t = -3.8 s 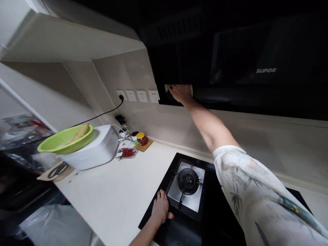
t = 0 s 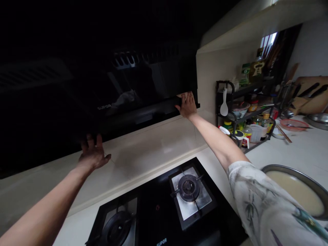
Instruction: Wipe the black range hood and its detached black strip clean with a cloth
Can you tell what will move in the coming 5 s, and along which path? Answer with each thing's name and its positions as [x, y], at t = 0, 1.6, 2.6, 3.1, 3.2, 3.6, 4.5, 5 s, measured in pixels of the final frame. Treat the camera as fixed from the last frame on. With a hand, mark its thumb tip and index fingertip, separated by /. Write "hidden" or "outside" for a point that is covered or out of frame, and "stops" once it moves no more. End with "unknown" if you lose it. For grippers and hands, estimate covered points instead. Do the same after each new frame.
beige cleaning cloth: [185, 96] hidden hidden hidden hidden [179, 96] [139, 118] [185, 96]

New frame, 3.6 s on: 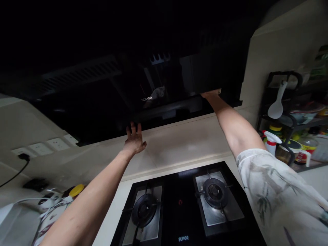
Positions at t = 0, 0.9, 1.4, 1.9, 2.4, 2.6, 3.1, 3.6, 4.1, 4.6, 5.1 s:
beige cleaning cloth: [215, 92] [173, 112] [224, 91] [243, 76] [251, 57] [230, 55] [241, 45] [165, 60] [185, 63] [216, 60] [124, 80]
right hand: [197, 85]/[204, 87] [168, 123]/[166, 114] [212, 100]/[214, 91] [231, 90]/[233, 82] [238, 70]/[248, 61] [210, 65]/[221, 54] [228, 61]/[236, 48] [157, 78]/[159, 63] [188, 77]/[182, 68] [198, 66]/[209, 57] [125, 95]/[120, 84]

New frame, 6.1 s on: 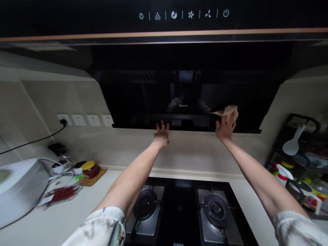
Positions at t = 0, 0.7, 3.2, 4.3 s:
beige cleaning cloth: [229, 112] [195, 118] [242, 116] [174, 113]
left hand: [168, 142]/[167, 124] [167, 144]/[166, 125] [132, 236]/[133, 230] [130, 241]/[133, 229]
right hand: [217, 121]/[222, 114] [174, 115]/[180, 112] [230, 113]/[234, 116] [159, 113]/[165, 110]

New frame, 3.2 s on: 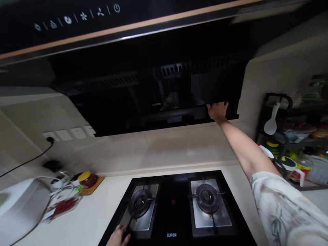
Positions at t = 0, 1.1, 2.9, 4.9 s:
beige cleaning cloth: [220, 104] [154, 113] [125, 125] [168, 119]
right hand: [208, 103]/[214, 105] [138, 115]/[145, 111] [123, 139]/[119, 132] [170, 129]/[167, 122]

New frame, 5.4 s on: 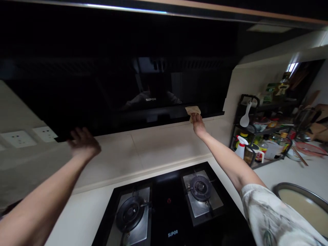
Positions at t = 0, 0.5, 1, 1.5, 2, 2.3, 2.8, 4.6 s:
beige cleaning cloth: [193, 111] [219, 108] [184, 115] [184, 115] [198, 136] [190, 149] [183, 161] [221, 76]
left hand: [93, 142]/[83, 129] [136, 139]/[129, 121] [136, 140]/[129, 121] [137, 140]/[129, 121] [136, 140]/[129, 121] [141, 140]/[132, 123] [178, 167]/[182, 165] [143, 130]/[133, 121]
right hand: [193, 122]/[191, 114] [217, 116]/[217, 110] [181, 123]/[179, 117] [183, 122]/[180, 118] [197, 132]/[195, 129] [192, 140]/[192, 142] [182, 146]/[183, 153] [210, 77]/[216, 70]

